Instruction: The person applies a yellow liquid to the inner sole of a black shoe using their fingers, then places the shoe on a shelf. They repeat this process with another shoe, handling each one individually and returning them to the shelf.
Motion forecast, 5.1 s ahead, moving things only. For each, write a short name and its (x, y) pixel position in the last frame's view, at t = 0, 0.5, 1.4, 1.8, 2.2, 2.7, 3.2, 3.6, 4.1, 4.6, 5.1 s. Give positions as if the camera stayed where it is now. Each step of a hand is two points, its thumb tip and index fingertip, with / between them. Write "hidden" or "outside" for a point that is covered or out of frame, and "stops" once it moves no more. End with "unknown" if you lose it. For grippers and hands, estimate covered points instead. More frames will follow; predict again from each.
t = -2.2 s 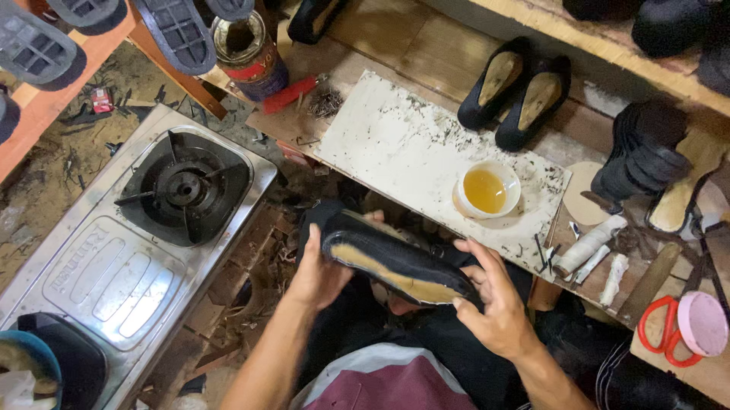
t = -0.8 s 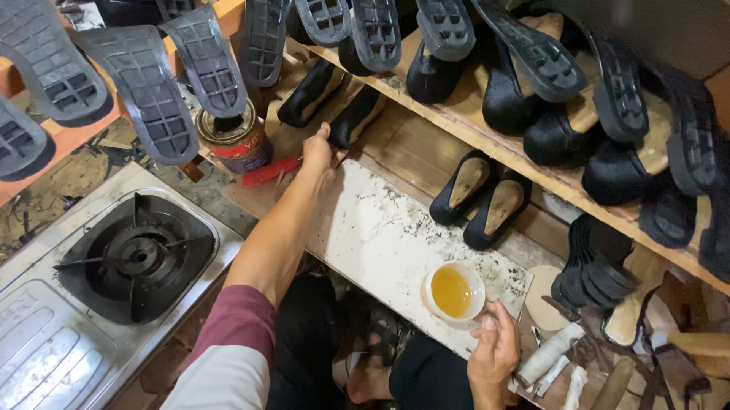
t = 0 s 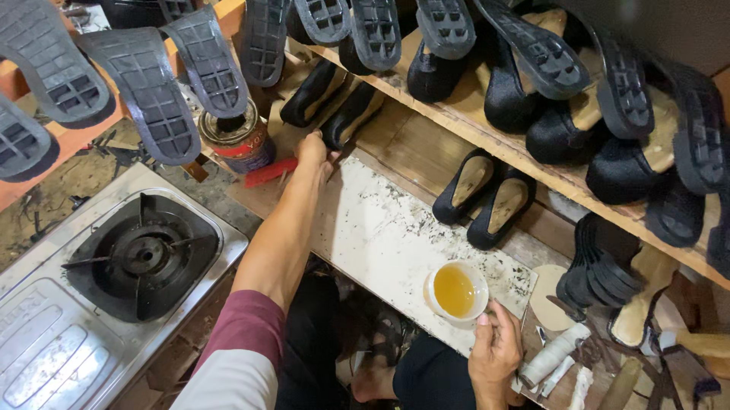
black flat shoe with tan sole: (465, 187) (465, 187) (471, 181) (430, 187) (352, 328) (354, 345) (367, 357) (379, 364) (382, 375) (360, 355) (386, 366)
left hand: (322, 121)/(326, 119) (314, 110)/(324, 113) (469, 202)/(451, 184) (407, 197)/(414, 197) (322, 330)/(355, 297) (327, 315)/(360, 290) (340, 322)/(379, 293) (360, 338)/(385, 297) (363, 357)/(391, 307) (331, 319)/(363, 274) (364, 360)/(385, 295)
right hand: (484, 317)/(493, 302) (486, 316)/(490, 302) (492, 314)/(491, 298) (482, 309)/(489, 294) (443, 307)/(486, 280) (427, 306)/(450, 272) (455, 300)/(465, 304) (419, 347)/(417, 315) (419, 338)/(414, 314) (423, 313)/(449, 280) (438, 351)/(428, 321)

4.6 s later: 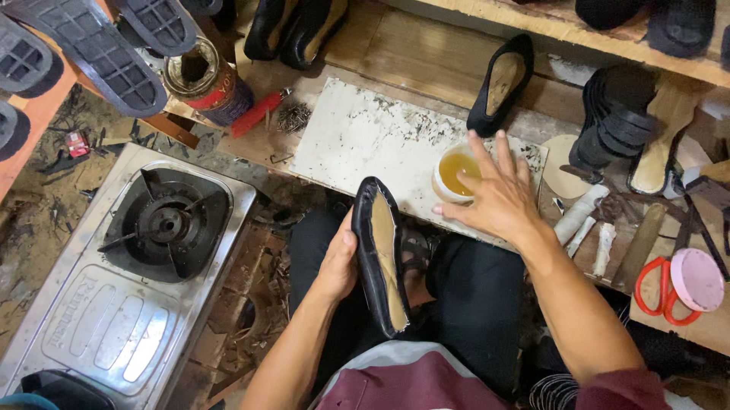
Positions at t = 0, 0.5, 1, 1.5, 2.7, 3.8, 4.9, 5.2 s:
black flat shoe with tan sole: (381, 257) (406, 261) (409, 265) (409, 265) (363, 245) (403, 264) (408, 247) (413, 246)
left hand: (348, 236)/(372, 195) (388, 265)/(397, 208) (398, 271)/(406, 214) (396, 261)/(408, 206) (336, 223)/(363, 203) (386, 243)/(401, 211) (382, 250)/(397, 214) (387, 249)/(399, 214)
right hand: (440, 218)/(460, 181) (455, 239)/(441, 217) (436, 230)/(427, 207) (432, 236)/(421, 217) (456, 195)/(471, 186) (422, 242)/(410, 227) (413, 288)/(403, 260) (418, 261)/(406, 246)

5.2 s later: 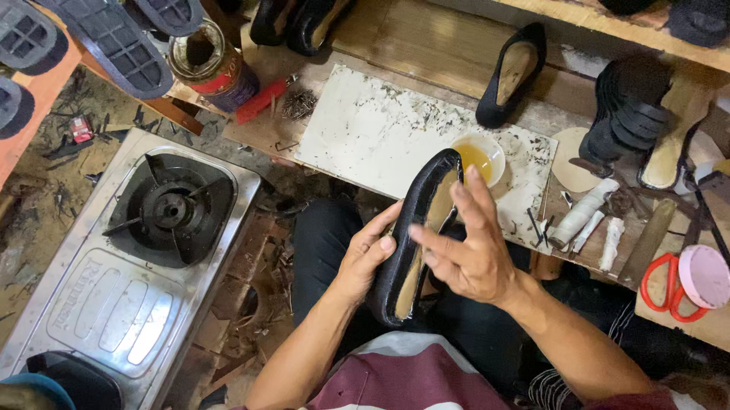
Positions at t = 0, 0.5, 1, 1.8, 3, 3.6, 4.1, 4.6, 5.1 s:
black flat shoe with tan sole: (417, 237) (417, 237) (415, 230) (396, 214) (426, 223) (394, 188) (389, 254) (390, 249) (402, 254)
left hand: (392, 239)/(404, 204) (396, 237)/(408, 205) (391, 226)/(405, 199) (365, 216)/(386, 184) (400, 206)/(425, 187) (349, 208)/(379, 177) (363, 236)/(402, 206) (368, 232)/(393, 201) (382, 236)/(408, 207)
right hand: (423, 252)/(411, 236) (424, 266)/(412, 255) (415, 277)/(403, 252) (472, 194)/(482, 203) (416, 312)/(402, 294) (419, 285)/(467, 217) (447, 188)/(460, 163) (475, 203)/(463, 200) (449, 214)/(439, 189)

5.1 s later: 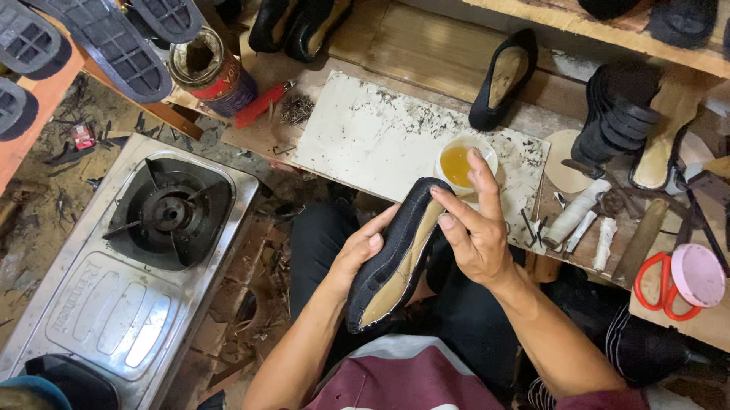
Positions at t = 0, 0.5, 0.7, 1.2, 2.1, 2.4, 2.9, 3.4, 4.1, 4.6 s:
black flat shoe with tan sole: (398, 255) (396, 254) (397, 255) (400, 256) (389, 245) (388, 246) (398, 251) (400, 252) (397, 249) (389, 239)
left hand: (378, 237)/(404, 209) (377, 238)/(401, 208) (379, 239)/(404, 209) (385, 236)/(406, 208) (369, 220)/(390, 200) (366, 230)/(382, 201) (375, 239)/(395, 203) (377, 245)/(394, 205) (371, 234)/(390, 206) (364, 237)/(377, 195)
right hand: (444, 215)/(434, 190) (450, 212)/(444, 195) (447, 213)/(443, 193) (441, 212)/(435, 194) (438, 215)/(441, 192) (448, 203)/(464, 176) (422, 250)/(414, 224) (422, 248)/(411, 233) (421, 265)/(410, 249) (461, 184)/(475, 180)

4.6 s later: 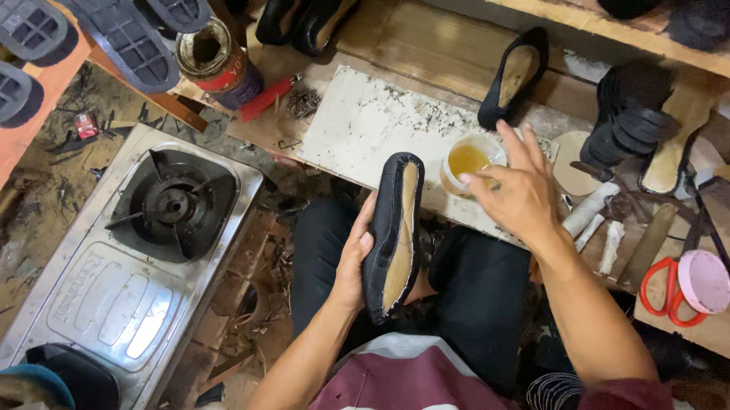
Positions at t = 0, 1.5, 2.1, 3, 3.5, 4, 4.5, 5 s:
black flat shoe with tan sole: (394, 237) (409, 233) (397, 226) (419, 220) (417, 221) (406, 218) (418, 215) (419, 217)
left hand: (368, 234)/(382, 192) (384, 239)/(394, 193) (368, 226)/(383, 186) (391, 223)/(404, 184) (391, 218)/(404, 184) (377, 213)/(397, 181) (388, 211)/(407, 179) (391, 212)/(410, 181)
right hand: (467, 184)/(480, 180) (424, 252)/(414, 229) (454, 197)/(473, 173) (422, 276)/(408, 256) (409, 282)/(398, 265) (466, 197)/(476, 182) (400, 296)/(389, 257) (415, 274)/(404, 247)

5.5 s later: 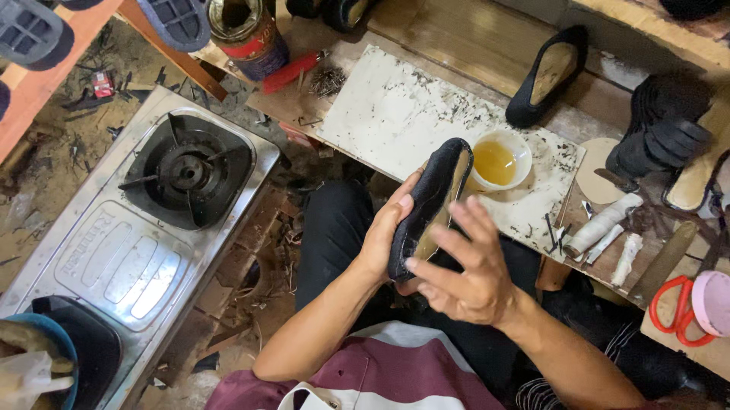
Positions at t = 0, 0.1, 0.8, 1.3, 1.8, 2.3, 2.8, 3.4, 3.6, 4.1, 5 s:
black flat shoe with tan sole: (430, 210) (430, 210) (427, 214) (428, 221) (433, 229) (435, 226) (436, 217) (439, 226) (439, 237) (432, 245) (387, 238)
left hand: (406, 197)/(427, 171) (407, 199)/(428, 172) (404, 196)/(431, 180) (404, 196)/(436, 198) (411, 201)/(440, 201) (412, 202)/(439, 200) (405, 214)/(424, 176) (396, 241)/(425, 189) (390, 249)/(430, 202) (381, 260)/(424, 213) (332, 230)/(396, 199)
right hand: (419, 277)/(408, 254) (423, 265)/(412, 240) (413, 276)/(403, 251) (410, 286)/(400, 268) (413, 283)/(398, 258) (409, 294)/(399, 275) (416, 297)/(406, 277) (439, 271)/(432, 248) (459, 246)/(455, 222) (483, 216)/(482, 194) (494, 181)/(501, 179)

